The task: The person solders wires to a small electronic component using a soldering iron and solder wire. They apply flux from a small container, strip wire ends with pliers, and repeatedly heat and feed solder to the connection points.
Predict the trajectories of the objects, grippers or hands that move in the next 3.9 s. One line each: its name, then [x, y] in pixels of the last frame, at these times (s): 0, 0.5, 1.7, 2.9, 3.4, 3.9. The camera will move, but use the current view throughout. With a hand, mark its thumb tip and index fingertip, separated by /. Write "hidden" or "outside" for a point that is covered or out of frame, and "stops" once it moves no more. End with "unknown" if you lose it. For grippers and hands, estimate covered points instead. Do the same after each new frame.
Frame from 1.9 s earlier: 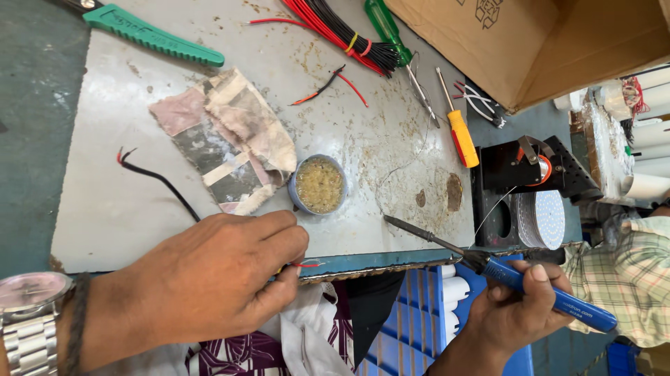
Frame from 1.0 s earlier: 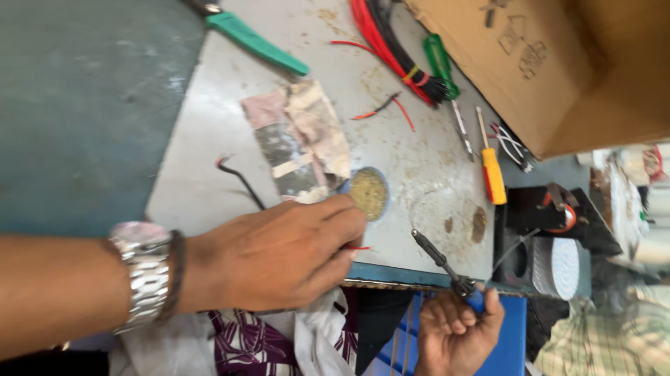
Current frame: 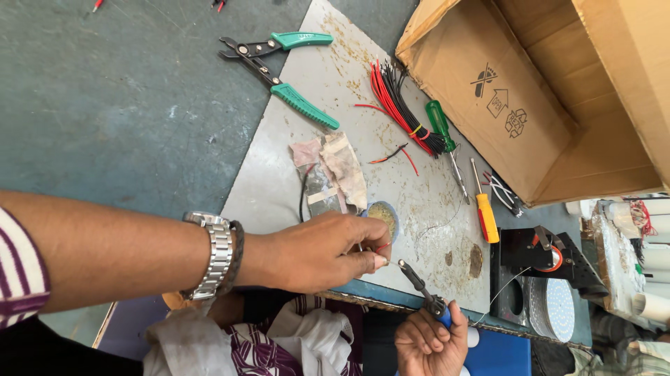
blue-handled soldering iron: [437, 306] [437, 313] [476, 330] [442, 363] [454, 364] outside
small circuit board with black lead: [358, 248] [351, 256] [348, 243] [351, 249] [353, 252] [429, 252]
left hand: [378, 264]/[372, 258] [379, 272]/[367, 272] [367, 255]/[361, 249] [362, 252]/[357, 250] [367, 259]/[363, 257] [438, 267]/[444, 247]
right hand: [458, 303]/[443, 313] [457, 307]/[445, 323] [508, 341]/[490, 337] [519, 369]/[516, 351] [513, 373]/[519, 357] outside

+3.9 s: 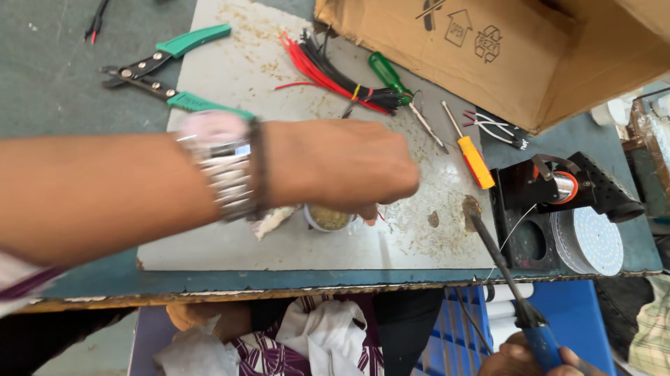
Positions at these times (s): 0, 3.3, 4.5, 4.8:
blue-handled soldering iron: [535, 330] hidden [461, 234] [460, 235]
small circuit board with black lead: [368, 206] [393, 217] stops
black connector cable with red and black wires: [97, 19] outside [264, 198] [294, 173]
left hand: [369, 220]/[369, 196] outside [292, 216]/[288, 209] [300, 200]/[304, 190]
right hand: [572, 337]/[584, 322] [455, 222]/[471, 207] [452, 273]/[468, 254] [454, 273]/[467, 255]

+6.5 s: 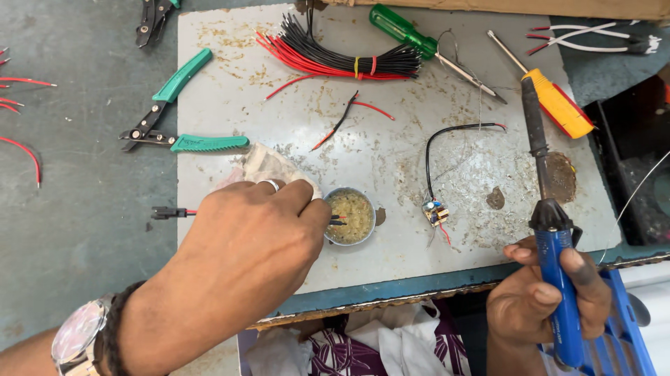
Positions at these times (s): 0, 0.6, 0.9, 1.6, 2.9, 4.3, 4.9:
blue-handled soldering iron: [553, 231] [607, 255] [604, 318] [536, 286] [492, 279] [465, 268] [483, 283]
black connector cable with red and black wires: [251, 216] [277, 275] outside [341, 369] [318, 334] [326, 351] [347, 358]
left hand: [293, 241]/[304, 223] [306, 279]/[313, 257] outside outside outside/[371, 359] [357, 371]/[363, 345] outside/[367, 358]
right hand: [551, 291]/[573, 256] [612, 336]/[648, 285] outside/[612, 358] [445, 355]/[551, 353] [431, 344]/[516, 342] [419, 331]/[465, 307] [416, 348]/[484, 338]

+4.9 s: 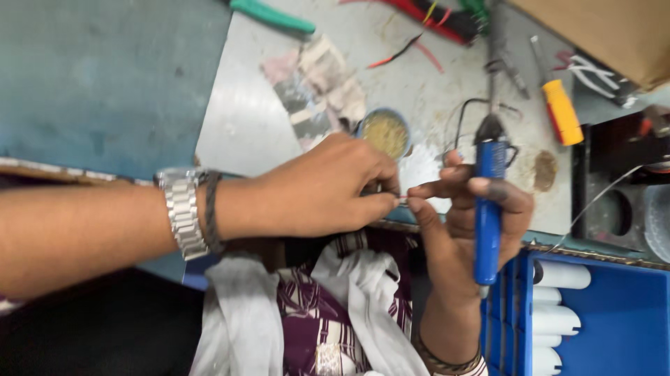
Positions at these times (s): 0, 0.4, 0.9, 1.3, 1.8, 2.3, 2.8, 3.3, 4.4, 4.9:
blue-handled soldering iron: [490, 146] [498, 144] [511, 154] [639, 264] outside hidden hidden hidden hidden hidden
black connector cable with red and black wires: [364, 191] [376, 187] [369, 192] [338, 196] [264, 184] [250, 164] [209, 92] outside [117, 259] [96, 221]
green-handled wire stripper: [251, 9] [251, 9] [251, 9] [251, 9] [251, 9] [251, 9] [251, 9] hidden [274, 262] [241, 245]
left hand: [386, 202]/[380, 195] [392, 197]/[396, 194] [387, 201]/[378, 195] [367, 204]/[357, 202] [302, 201]/[302, 194] [294, 174]/[283, 173] [253, 94]/[254, 97] outside [150, 235]/[153, 238] [120, 196]/[135, 201]
right hand: [414, 202]/[478, 182] [416, 196]/[481, 192] [440, 202]/[500, 202] [622, 304]/[639, 282] outside outside [479, 16]/[486, 18] [288, 20]/outside [279, 313]/[257, 250] [251, 288]/[239, 231]

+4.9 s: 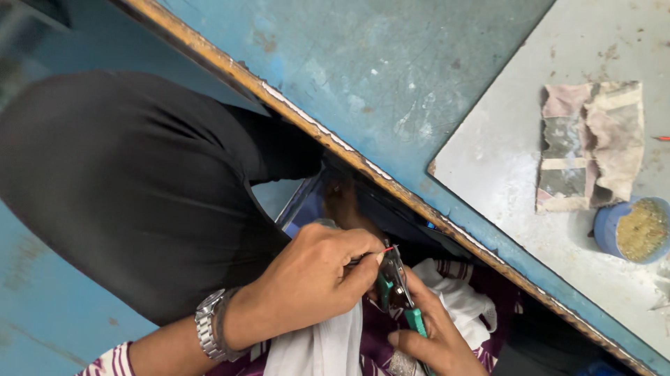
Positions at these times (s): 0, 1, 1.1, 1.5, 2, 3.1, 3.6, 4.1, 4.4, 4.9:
black connector cable with red and black wires: [348, 265] [347, 250] [347, 249] [350, 260] [361, 297] [369, 274] [372, 289] [376, 300] [357, 287] [369, 279]
green-handled wire stripper: [402, 296] [402, 287] [403, 288] [397, 301] [406, 330] [405, 307] [407, 313] [406, 325] [436, 323] [417, 313]
left hand: [379, 257]/[380, 259] [374, 242]/[379, 245] [373, 242]/[378, 241] [376, 264]/[382, 256] [385, 291]/[386, 284] [393, 272]/[391, 272] [399, 281]/[393, 282] [399, 296]/[395, 298] [384, 287]/[384, 285] [393, 286]/[394, 276]
right hand: [401, 344]/[392, 269] [399, 320]/[386, 263] [396, 320]/[383, 268] [390, 329]/[382, 289] [394, 357]/[392, 300] [397, 344]/[388, 280] [396, 352]/[390, 300] [393, 363]/[392, 311] [422, 321]/[425, 294] [407, 351]/[402, 283]

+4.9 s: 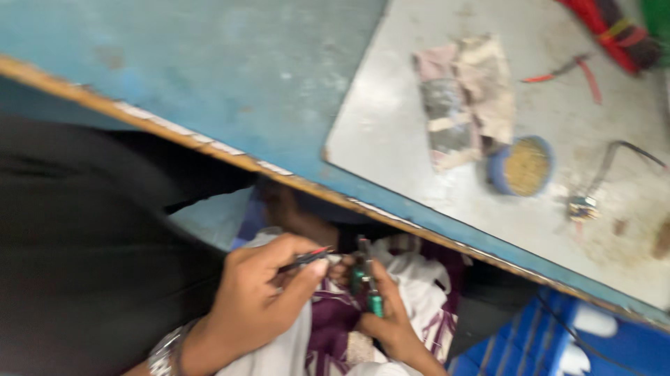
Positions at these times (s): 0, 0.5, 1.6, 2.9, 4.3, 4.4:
black connector cable with red and black wires: [293, 264] [308, 293] [311, 277] [317, 273] stops
green-handled wire stripper: [367, 285] [383, 308] [386, 294] [363, 299] stops
left hand: [319, 264]/[320, 254] [328, 291]/[329, 286] [332, 276]/[333, 283] [339, 274]/[333, 278] [337, 273]/[336, 275] [340, 273]/[339, 275]
right hand: [364, 325]/[348, 260] [375, 349]/[363, 277] [390, 350]/[347, 263] [362, 342]/[340, 263] [357, 324]/[343, 286] [357, 321]/[343, 289]

